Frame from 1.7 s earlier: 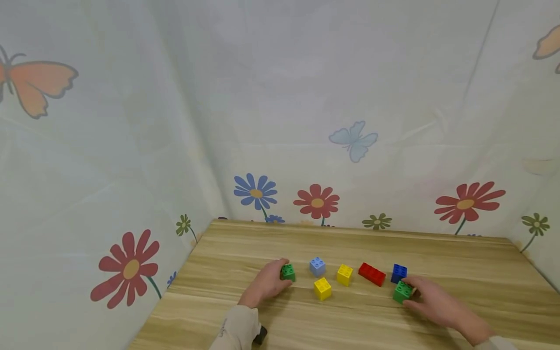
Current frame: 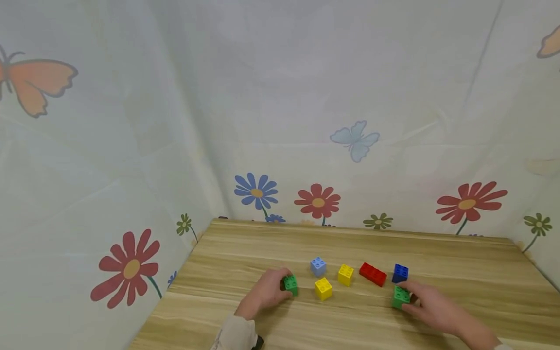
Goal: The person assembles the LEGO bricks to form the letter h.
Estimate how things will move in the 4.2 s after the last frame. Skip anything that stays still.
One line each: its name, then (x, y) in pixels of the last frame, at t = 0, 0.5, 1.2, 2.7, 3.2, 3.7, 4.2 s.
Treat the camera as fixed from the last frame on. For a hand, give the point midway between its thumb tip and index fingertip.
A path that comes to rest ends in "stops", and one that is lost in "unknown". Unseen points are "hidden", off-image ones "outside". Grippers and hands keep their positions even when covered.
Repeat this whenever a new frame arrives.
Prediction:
green square brick: (401, 297) (387, 301) (343, 302) (294, 278) (295, 274) stops
right hand: (388, 294) (374, 297) (334, 300) (286, 273) (288, 268) stops

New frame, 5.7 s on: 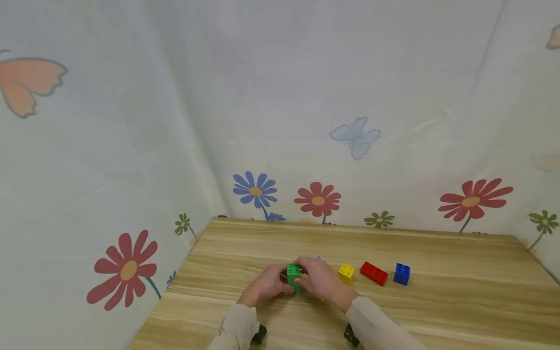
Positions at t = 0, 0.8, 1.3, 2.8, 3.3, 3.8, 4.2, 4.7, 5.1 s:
dark blue square brick: (402, 273) (402, 273) (402, 273) (402, 273) (402, 275) (403, 273) (402, 273) (395, 270) (384, 271)
left hand: (290, 281) (288, 281) (280, 285) (318, 290) (321, 285) (323, 285) (325, 288) (326, 293) (329, 292)
right hand: (287, 270) (297, 268) (318, 266) (383, 266) (391, 268) (390, 269) (389, 269) (383, 268) (372, 269)

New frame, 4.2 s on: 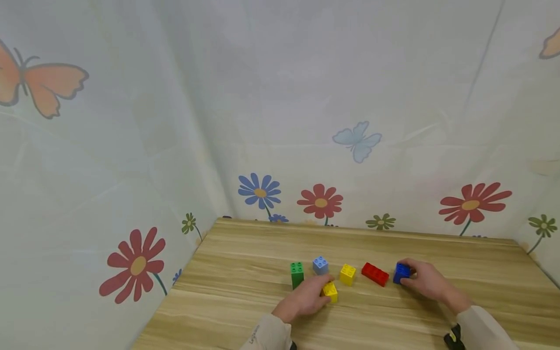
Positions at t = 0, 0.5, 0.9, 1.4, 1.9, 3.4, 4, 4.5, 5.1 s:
yellow square brick: (331, 293) (333, 294) (335, 295) (337, 295) (340, 296) (343, 302) stops
dark blue square brick: (403, 273) (395, 270) (384, 270) (369, 276) (355, 283) (343, 287) stops
right hand: (390, 270) (383, 268) (373, 268) (358, 274) (345, 280) (332, 284) stops

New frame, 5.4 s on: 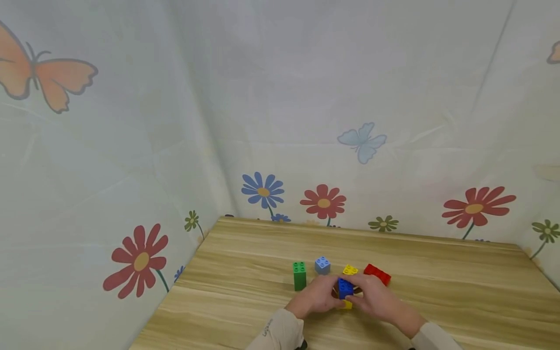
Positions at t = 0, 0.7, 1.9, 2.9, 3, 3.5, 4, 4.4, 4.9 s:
left hand: (339, 292) (339, 291) (339, 289) (337, 289) (335, 289) (322, 293) (299, 291) (286, 283) (291, 271)
right hand: (335, 286) (335, 285) (336, 281) (337, 282) (337, 280) (350, 279) (368, 275) (375, 272) (370, 270)

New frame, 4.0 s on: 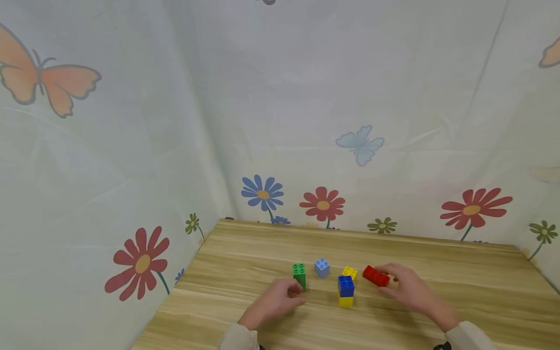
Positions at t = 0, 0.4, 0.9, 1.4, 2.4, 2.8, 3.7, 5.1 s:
green square brick: (301, 285) (301, 285) (301, 285) (300, 285) (301, 288) (305, 293) (320, 308) (334, 318)
green square brick: (298, 272) (298, 272) (298, 272) (298, 271) (301, 274) (304, 279) (319, 293) (332, 302)
long red brick: (376, 276) (376, 276) (376, 276) (377, 276) (375, 276) (379, 278) (382, 285) (350, 298)
left hand: (299, 293) (286, 284) (291, 272) (297, 273) (298, 277) (302, 282) (316, 297) (329, 308)
right hand: (368, 276) (374, 273) (369, 271) (366, 272) (365, 273) (368, 275) (370, 284) (338, 295)

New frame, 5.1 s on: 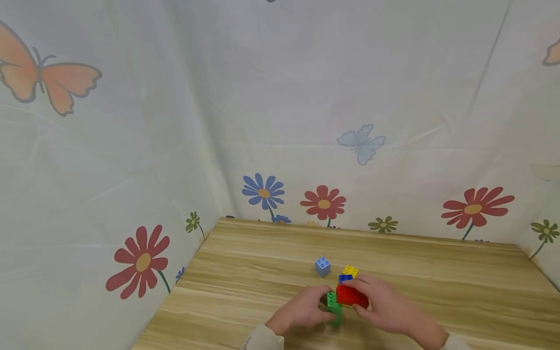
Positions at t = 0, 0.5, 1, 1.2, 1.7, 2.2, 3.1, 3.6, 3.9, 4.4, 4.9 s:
green square brick: (335, 317) (339, 320) (344, 322) (345, 323) (349, 323) (355, 324) (359, 324) stops
green square brick: (333, 301) (335, 305) (342, 312) (344, 313) (348, 314) (354, 315) (359, 314) stops
long red brick: (352, 297) (350, 299) (352, 300) (353, 301) (357, 302) (364, 302) (367, 302) stops
left hand: (330, 307) (335, 307) (341, 307) (343, 308) (347, 308) (352, 309) (354, 309) stops
right hand: (339, 294) (337, 297) (338, 298) (338, 298) (341, 298) (347, 300) (350, 299) (352, 301) stops

